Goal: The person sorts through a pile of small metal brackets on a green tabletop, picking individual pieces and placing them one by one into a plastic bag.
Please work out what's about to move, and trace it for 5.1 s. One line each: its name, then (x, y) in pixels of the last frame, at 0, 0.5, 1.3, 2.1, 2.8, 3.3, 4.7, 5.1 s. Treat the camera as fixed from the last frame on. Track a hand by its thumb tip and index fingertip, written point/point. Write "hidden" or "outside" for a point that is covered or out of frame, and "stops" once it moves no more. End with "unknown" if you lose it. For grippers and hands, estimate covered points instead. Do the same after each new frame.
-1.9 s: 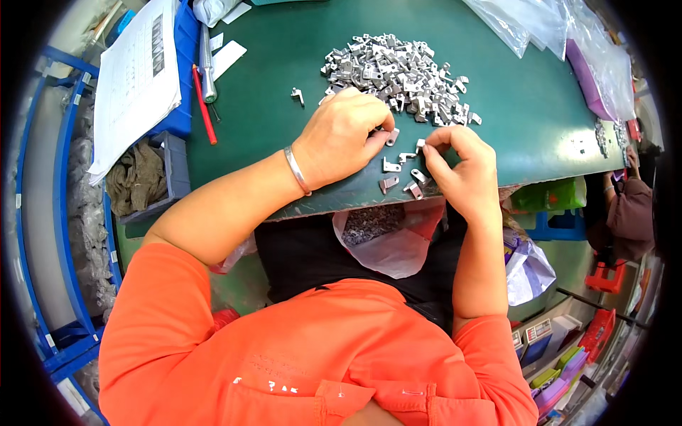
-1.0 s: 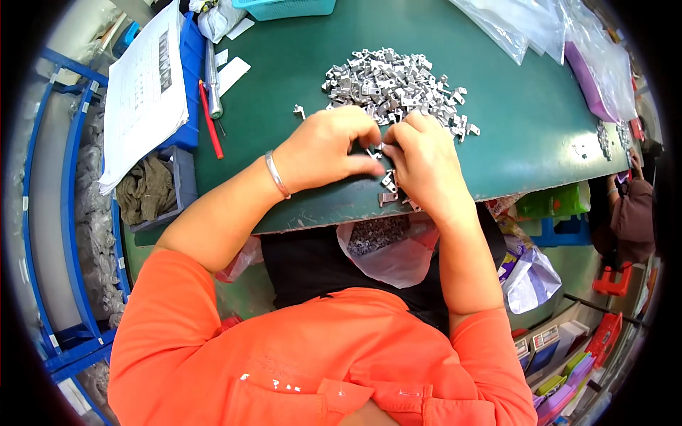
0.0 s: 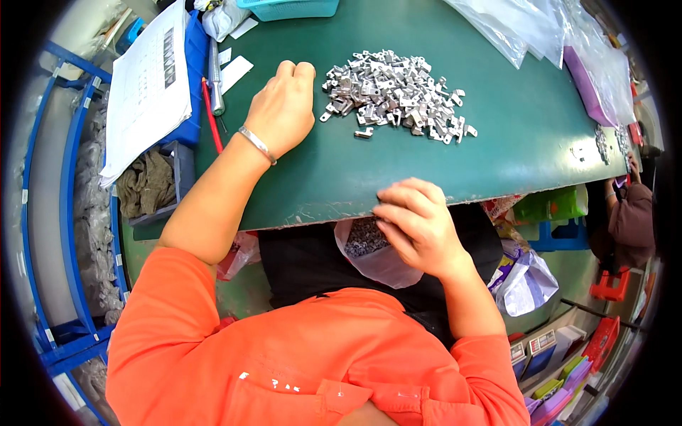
left hand: (295, 92)/(309, 77) (330, 106)/(331, 96) (393, 193)/(396, 177) (387, 187)/(394, 175) (385, 204)/(390, 198) (376, 173)/(378, 158) (388, 170)/(392, 162) (377, 172)/(387, 169)
right hand: (385, 223)/(382, 207) (364, 150)/(356, 124) (413, 192)/(419, 183) (424, 179)/(424, 172) (427, 207)/(420, 194) (415, 183)/(419, 172) (417, 170)/(419, 160) (433, 169)/(432, 164)

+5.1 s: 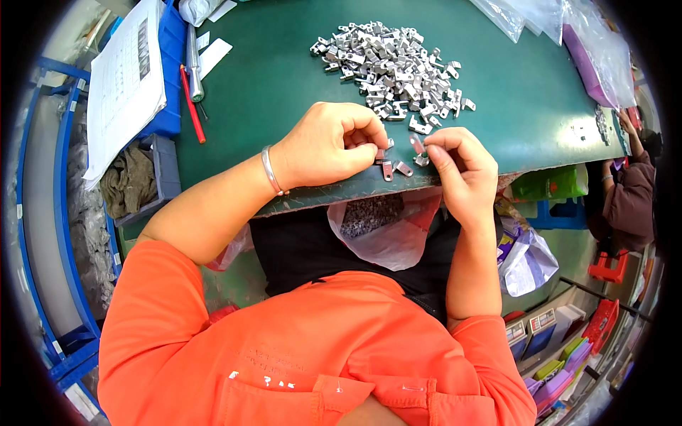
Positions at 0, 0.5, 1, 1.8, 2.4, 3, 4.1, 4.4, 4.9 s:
left hand: (369, 151)/(379, 147) (373, 163)/(389, 146) (374, 186)/(383, 159) (379, 151)/(384, 140) (369, 130)/(379, 125) (365, 128)/(375, 99) (382, 153)/(388, 140) (384, 168)/(391, 153) (385, 147)/(391, 138)
right hand: (429, 146)/(428, 141) (420, 135)/(422, 127) (407, 182)/(399, 164) (410, 155)/(414, 143) (437, 148)/(429, 132) (397, 137)/(382, 110) (430, 149)/(434, 143) (411, 150)/(416, 131) (450, 133)/(448, 127)

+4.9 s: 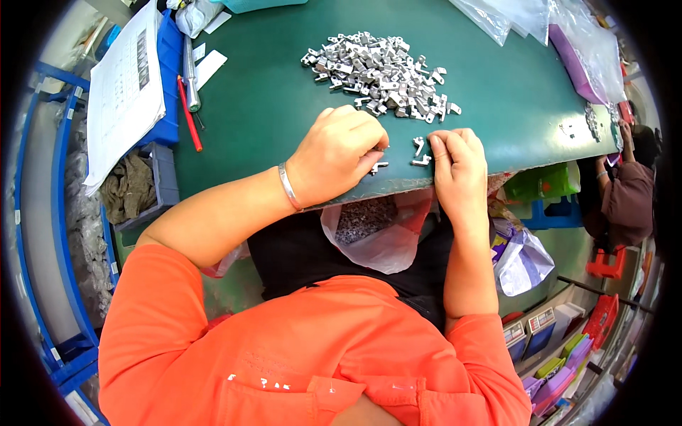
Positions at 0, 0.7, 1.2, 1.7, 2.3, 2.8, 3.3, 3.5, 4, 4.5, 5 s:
left hand: (375, 152)/(380, 143) (359, 145)/(362, 123) (362, 161)/(365, 142) (355, 125)/(360, 119) (367, 167)/(371, 144) (346, 117)/(349, 94) (362, 155)/(367, 135) (364, 153)/(368, 143) (369, 159)/(374, 150) (367, 171)/(376, 161) (372, 137)/(375, 133)
right hand: (438, 137)/(436, 131) (371, 147)/(378, 138) (430, 142)/(422, 137) (418, 152)/(413, 142) (405, 154)/(404, 137) (424, 164)/(424, 149) (420, 157)/(413, 132) (416, 167)/(423, 146) (423, 176)/(428, 159) (399, 161)/(403, 151) (410, 145)/(416, 138)

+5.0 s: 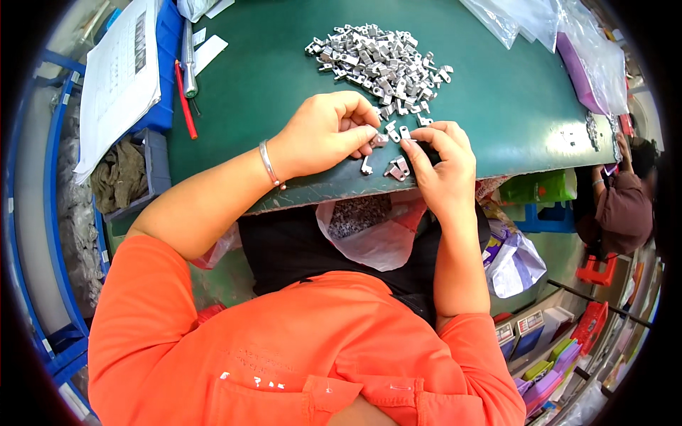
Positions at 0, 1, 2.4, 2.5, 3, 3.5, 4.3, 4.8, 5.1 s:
small metal bracket: hidden hidden (355, 104) (355, 104) (363, 127) (383, 186) hidden hidden hidden
left hand: (374, 132)/(376, 128) (359, 133)/(368, 128) (372, 157)/(372, 149) (373, 178)/(374, 169) (363, 131)/(367, 118) (375, 176)/(385, 166) (372, 149)/(371, 141) (362, 157)/(358, 142) (352, 161)/(354, 140)
right hand: (412, 142)/(418, 135) (394, 147)/(400, 140) (391, 172)/(390, 144) (390, 190)/(389, 166) (411, 136)/(410, 108) (419, 167)/(416, 160) (388, 150)/(394, 134) (382, 162)/(376, 138) (407, 148)/(399, 129)

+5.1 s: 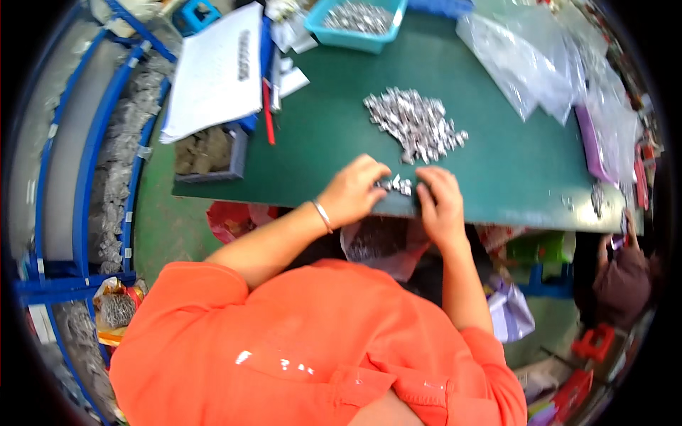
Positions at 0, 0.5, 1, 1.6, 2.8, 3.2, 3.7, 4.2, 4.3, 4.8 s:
small metal bracket: hidden hidden hidden hidden hidden hidden (394, 168) (394, 168) (394, 168) (402, 180)
small metal bracket: hidden hidden hidden hidden hidden hidden (390, 185) (395, 203) (393, 214) hidden
left hand: (381, 191)/(386, 176) (381, 190)/(384, 182) (394, 188)/(399, 176) (382, 195)/(389, 191) (388, 181)/(399, 168) (394, 184)/(396, 175) (389, 188)/(393, 177) (388, 196)/(392, 196) (389, 201)/(394, 196) (393, 178)/(397, 175)
right hand: (422, 189)/(419, 174) (416, 195)/(420, 190) (412, 200)/(416, 190) (432, 204)/(435, 193) (438, 197)/(437, 184) (420, 212)/(423, 207) (421, 203)/(425, 194) (418, 204)/(420, 200) (416, 212)/(417, 207) (417, 195)/(423, 188)

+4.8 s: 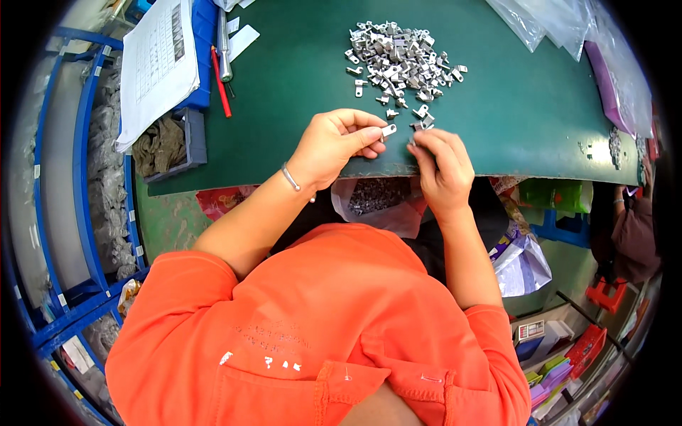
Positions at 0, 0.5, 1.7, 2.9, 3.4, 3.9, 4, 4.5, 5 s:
small metal bracket: hidden hidden hidden hidden hidden (421, 135) (421, 135) (417, 156) (405, 172)
left hand: (378, 129)/(383, 124) (392, 126)/(394, 115) (398, 110)/(397, 107) (382, 145)/(388, 129) (357, 100)/(362, 78) (362, 135)/(371, 118) (362, 134)/(370, 120) (374, 148)/(378, 136) (387, 185)/(390, 175)
right hand: (411, 146)/(416, 137) (418, 136)/(422, 124) (421, 160)/(426, 155) (430, 139)/(427, 126) (414, 141)/(396, 120) (444, 145)/(440, 121) (452, 148)/(449, 133) (423, 154)/(426, 149) (415, 178)/(415, 166)

